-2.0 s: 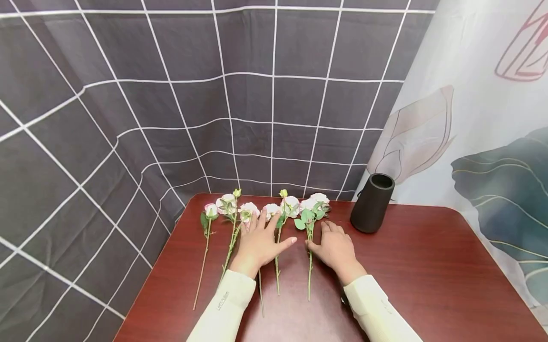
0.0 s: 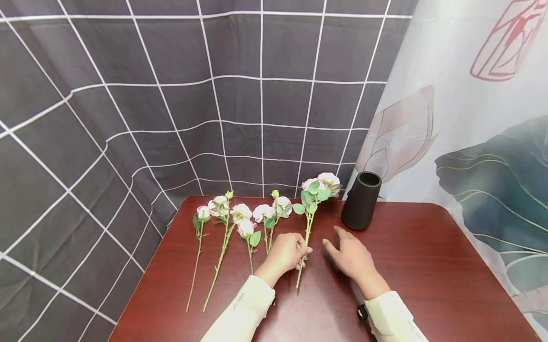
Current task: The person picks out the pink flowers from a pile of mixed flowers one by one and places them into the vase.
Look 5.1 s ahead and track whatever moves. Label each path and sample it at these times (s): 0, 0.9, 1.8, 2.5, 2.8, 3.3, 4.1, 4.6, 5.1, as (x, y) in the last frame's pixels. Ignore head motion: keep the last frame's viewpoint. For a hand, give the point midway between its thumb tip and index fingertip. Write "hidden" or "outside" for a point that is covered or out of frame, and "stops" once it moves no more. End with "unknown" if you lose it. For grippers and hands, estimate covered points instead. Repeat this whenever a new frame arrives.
pink rose sprig with two blooms: (311, 211) (312, 197) (316, 198) (316, 198) (315, 198) (347, 168) (404, 126) (383, 153) (377, 166)
left hand: (312, 254) (312, 242) (313, 240) (315, 241) (316, 241) (319, 251) (317, 267) (313, 271) (304, 266)
right hand: (334, 234) (322, 205) (320, 206) (319, 207) (319, 207) (351, 176) (407, 133) (388, 161) (383, 176)

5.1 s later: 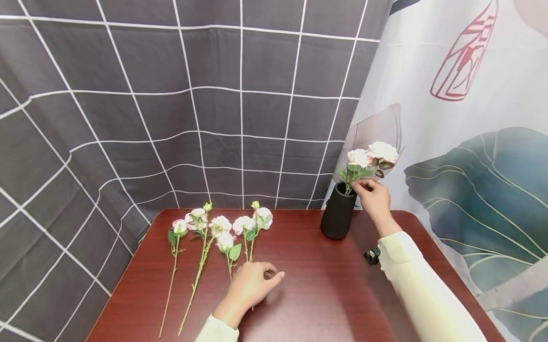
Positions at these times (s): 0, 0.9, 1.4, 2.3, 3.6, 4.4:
pink rose sprig with two blooms and a bud: (250, 239) (250, 239) (250, 239) (252, 239) (272, 222) (279, 229)
left hand: (286, 276) (256, 279) (256, 276) (258, 281) (274, 272) (278, 266)
right hand: (359, 184) (359, 185) (360, 184) (363, 184) (311, 236) (299, 236)

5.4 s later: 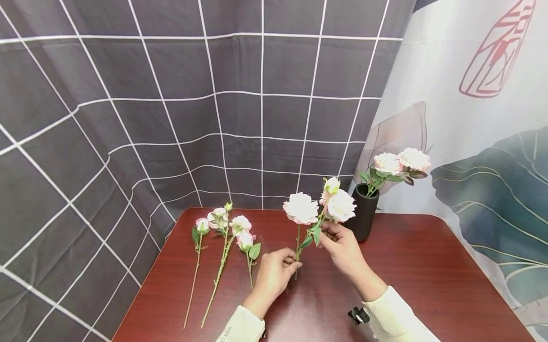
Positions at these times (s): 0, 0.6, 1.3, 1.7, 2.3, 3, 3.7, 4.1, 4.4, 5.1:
pink rose sprig with two blooms and a bud: (307, 235) (310, 235) (387, 160) (406, 139) (377, 163) (364, 176) (364, 184) (361, 186) stops
left hand: (303, 265) (305, 265) (306, 269) (305, 273) (294, 274) (293, 276) (291, 276) (278, 279) (262, 280) (255, 281)
right hand: (319, 232) (320, 232) (389, 161) (424, 137) (384, 160) (374, 177) (371, 192) (372, 195) (373, 198) (355, 231)

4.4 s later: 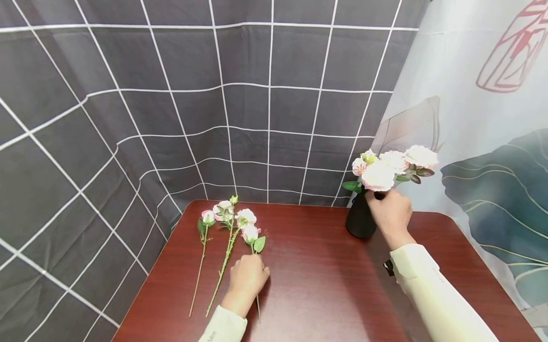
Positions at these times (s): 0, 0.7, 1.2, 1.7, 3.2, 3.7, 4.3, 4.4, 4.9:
single pink rose: (253, 252) (253, 252) (256, 254) (272, 242) (300, 241) (305, 240) (400, 200) (421, 192) (437, 163)
left hand: (267, 274) (260, 275) (259, 272) (277, 261) (302, 261) (306, 264) (302, 268) (301, 269) (298, 271)
right hand: (380, 195) (361, 227) (327, 254) (311, 254) (305, 239) (311, 235) (406, 200) (431, 189) (446, 156)

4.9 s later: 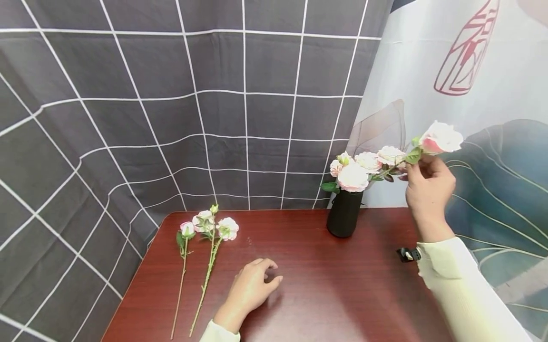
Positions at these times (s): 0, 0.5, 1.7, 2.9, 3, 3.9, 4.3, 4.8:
single pink rose: (407, 161) (382, 170) (373, 182) (381, 174) stops
long pink rose sprig with two blooms and a bud: (213, 248) (213, 248) (213, 248) (213, 248) (213, 248) (214, 252) (218, 248) (232, 234)
left hand: (284, 276) (280, 279) (272, 276) (210, 278) (209, 281) (206, 297) (215, 292) (227, 288)
right hand: (414, 155) (386, 170) (371, 192) (331, 235) (328, 237) (325, 249) (324, 254) (319, 260)

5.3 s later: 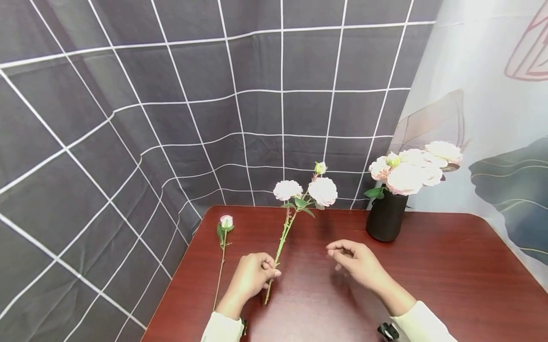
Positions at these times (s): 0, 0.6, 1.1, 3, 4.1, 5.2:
long pink rose sprig with two blooms and a bud: (289, 221) (317, 230) (330, 233) hidden (449, 153) (426, 169)
left hand: (280, 275) (309, 282) (316, 285) (311, 283) stops
right hand: (332, 254) (327, 232) (336, 233) unknown

